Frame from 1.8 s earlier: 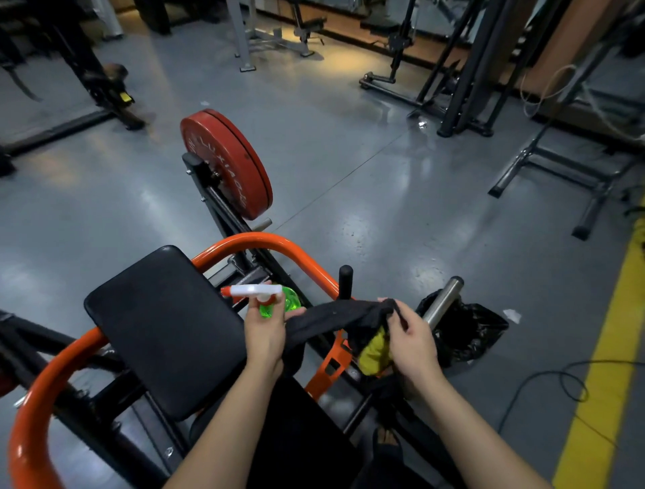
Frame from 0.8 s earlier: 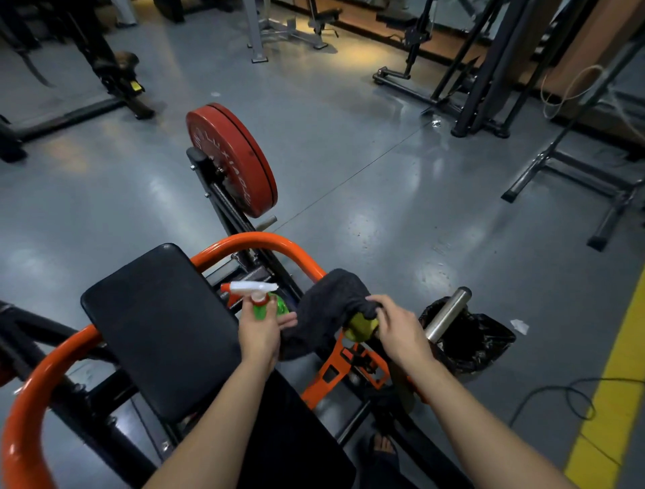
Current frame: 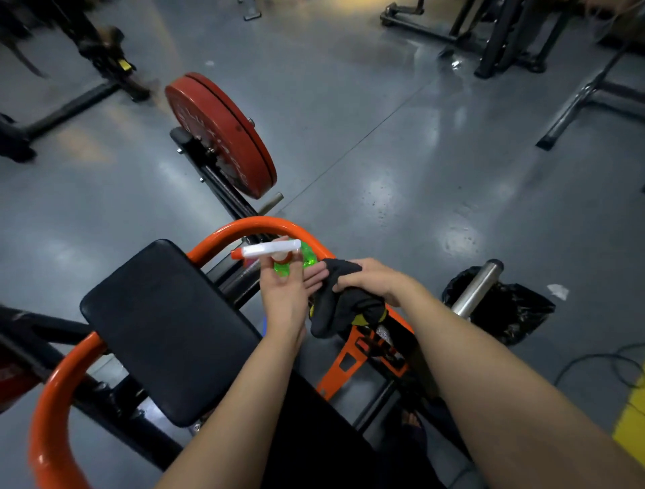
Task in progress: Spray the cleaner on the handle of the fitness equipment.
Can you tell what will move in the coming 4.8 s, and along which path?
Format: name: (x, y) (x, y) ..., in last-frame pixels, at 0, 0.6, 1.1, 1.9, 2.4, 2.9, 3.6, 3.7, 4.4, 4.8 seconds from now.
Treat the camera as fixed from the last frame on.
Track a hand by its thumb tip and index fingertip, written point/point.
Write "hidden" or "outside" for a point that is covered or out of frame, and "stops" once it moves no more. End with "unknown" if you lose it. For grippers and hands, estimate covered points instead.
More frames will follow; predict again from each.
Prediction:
green spray bottle with white and orange trigger: (286, 257) (328, 240) (343, 238) (342, 239) stops
dark gray and yellow cloth: (343, 300) (361, 284) (364, 287) (358, 289) (361, 290) (362, 300) (366, 302) (366, 299) (358, 305) (359, 301)
left hand: (296, 250)/(290, 248) (345, 236)/(331, 226) (353, 236)/(345, 230) (351, 238)/(347, 234) (347, 238)/(339, 235) (351, 237)/(341, 237) (349, 242)/(338, 239) (351, 240)/(341, 240) (357, 236)/(346, 238) (351, 237)/(341, 235)
right hand: (333, 291)/(331, 282) (343, 308)/(337, 293) (342, 289)/(343, 278) (340, 298)/(336, 292) (341, 295)/(339, 289) (358, 316)/(345, 304) (374, 324)/(348, 290) (364, 300)/(349, 294) (352, 290)/(343, 301) (349, 305)/(351, 302)

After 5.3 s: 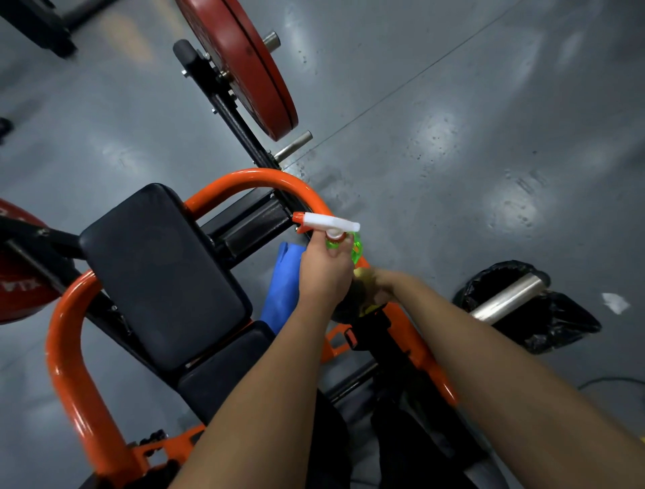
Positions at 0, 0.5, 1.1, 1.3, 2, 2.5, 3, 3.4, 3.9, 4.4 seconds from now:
green spray bottle with white and orange trigger: (338, 236) (324, 239) (254, 274) (268, 323) (265, 296) (267, 299) (310, 249) (330, 248) (352, 241) (357, 246)
dark gray and yellow cloth: (355, 298) (365, 312) (353, 366) (367, 357) (379, 362) (353, 338) (362, 344) (364, 302) (357, 339) (371, 346)
left hand: (350, 233)/(342, 229) (339, 241)/(335, 219) (270, 276)/(268, 278) (279, 320)/(270, 318) (275, 297)/(283, 292) (292, 304)/(299, 305) (350, 246)/(334, 237) (373, 247)/(349, 248) (373, 260)/(358, 256) (383, 271)/(365, 263)
right hand: (344, 296)/(349, 300) (370, 321)/(361, 302) (409, 366)/(397, 360) (425, 373)/(430, 343) (406, 349)/(417, 327) (323, 357)/(381, 306) (336, 326)/(363, 313) (368, 316)/(370, 307) (331, 328)/(359, 317) (354, 346)/(386, 330)

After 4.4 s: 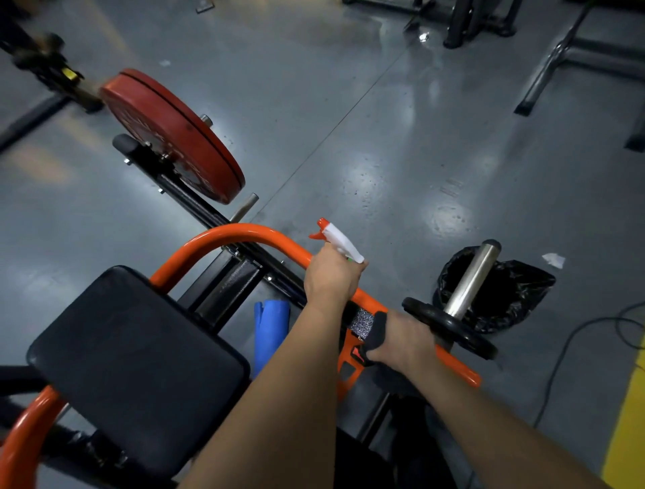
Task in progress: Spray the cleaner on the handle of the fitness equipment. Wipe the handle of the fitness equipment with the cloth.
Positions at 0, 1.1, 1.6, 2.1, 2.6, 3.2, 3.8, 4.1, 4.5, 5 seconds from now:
dark gray and yellow cloth: (382, 348) (355, 326) (380, 349) (367, 333) (407, 358) (355, 339) (371, 347) (373, 332) (389, 345) (427, 390)
left hand: (369, 262)/(350, 263) (356, 256)/(340, 264) (354, 263)/(344, 269) (351, 257)/(338, 261) (366, 256)/(354, 262) (361, 253)/(352, 259) (351, 261)/(340, 257) (353, 256)/(340, 245) (355, 259)/(338, 256) (345, 257)/(336, 255)
right hand: (366, 354)/(389, 327) (355, 349)/(367, 323) (365, 350)/(364, 337) (374, 359)/(384, 326) (410, 396)/(429, 352) (347, 329)/(365, 317) (370, 344)/(378, 334) (379, 343)/(387, 323) (397, 387)/(398, 341) (431, 382)/(430, 373)

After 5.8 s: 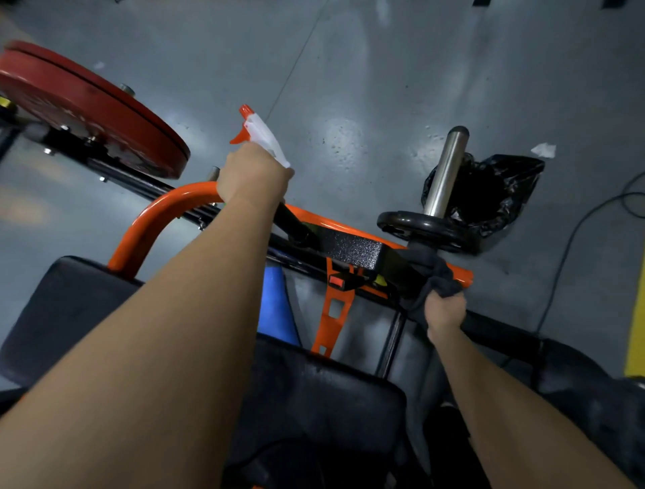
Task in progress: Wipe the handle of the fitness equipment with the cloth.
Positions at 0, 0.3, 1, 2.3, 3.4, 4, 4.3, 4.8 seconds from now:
green spray bottle with white and orange trigger: (260, 147) (263, 146) (263, 147) (260, 147) (268, 151) (269, 147) (262, 149) (287, 143)
dark gray and yellow cloth: (426, 280) (424, 285) (382, 269) (425, 290) (370, 244) (374, 252) (396, 262) (468, 298)
left hand: (288, 166)/(262, 162) (293, 162)/(266, 164) (293, 163)/(260, 162) (284, 166)/(260, 165) (299, 169)/(266, 170) (298, 165)/(267, 168) (292, 158)/(265, 156) (330, 142)/(308, 144)
right hand: (428, 288)/(438, 285) (428, 288)/(437, 285) (377, 283)/(399, 257) (431, 295)/(439, 288) (311, 247)/(312, 225) (376, 234)/(373, 237) (405, 253)/(406, 248) (483, 290)/(485, 271)

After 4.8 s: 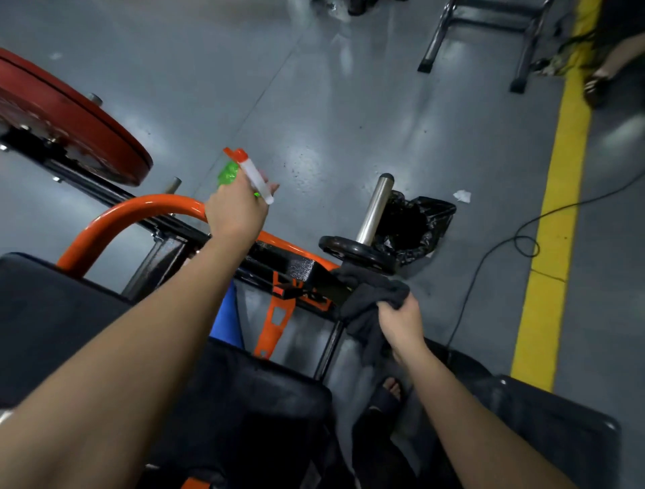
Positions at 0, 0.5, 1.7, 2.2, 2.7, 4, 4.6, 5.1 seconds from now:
green spray bottle with white and orange trigger: (242, 179) (320, 204) (318, 79) (421, 12) (448, 119) (483, 140) (476, 147) (372, 202)
dark gray and yellow cloth: (370, 305) (403, 221) (371, 124) outside (545, 37) (492, 185) (475, 243) (418, 311)
left hand: (274, 183)/(258, 181) (348, 231)/(339, 205) (363, 66)/(374, 97) outside outside/(491, 41) (447, 165)/(448, 173) (464, 240)/(448, 256) (400, 320)/(390, 332)
right hand: (381, 300)/(382, 285) (403, 216)/(397, 206) (385, 61)/(358, 92) (454, 56)/(450, 24) (437, 125)/(424, 113) (457, 141)/(450, 147) (456, 159)/(440, 167) (351, 210)/(367, 202)

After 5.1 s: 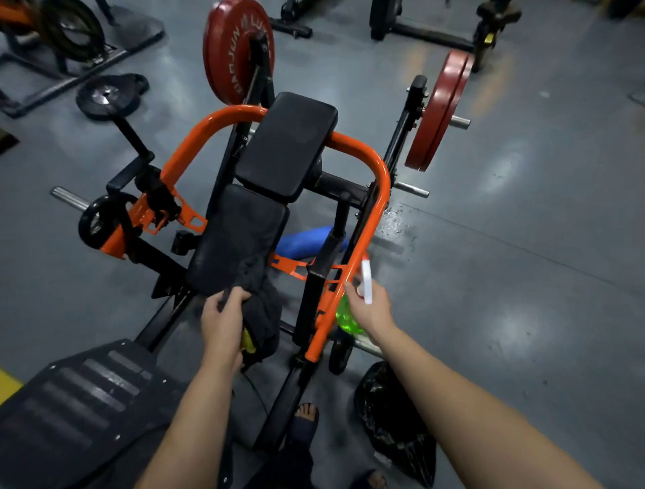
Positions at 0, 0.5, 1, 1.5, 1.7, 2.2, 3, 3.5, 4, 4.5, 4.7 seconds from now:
green spray bottle with white and orange trigger: (356, 305) (326, 243) stops
dark gray and yellow cloth: (255, 313) (258, 280) (286, 285) (353, 332) (367, 300) (358, 322) (358, 337) (353, 342) (356, 342) (354, 317) (347, 322)
left hand: (247, 292)/(244, 293) (254, 273)/(247, 267) (281, 269)/(281, 277) (341, 325)/(334, 318) (352, 295)/(338, 285) (366, 299)/(348, 302) (359, 336)/(343, 332) (359, 342)/(343, 335) (365, 347)/(328, 323) (364, 316)/(354, 293) (369, 332)/(345, 291)
right hand: (347, 287)/(353, 299) (315, 224)/(324, 234) (323, 265)/(331, 274) (376, 316)/(367, 327) (391, 292)/(385, 294) (370, 335)/(364, 321) (369, 345)/(362, 330) (362, 350)/(362, 328) (367, 337)/(361, 326) (376, 319)/(369, 308) (370, 346)/(361, 341)

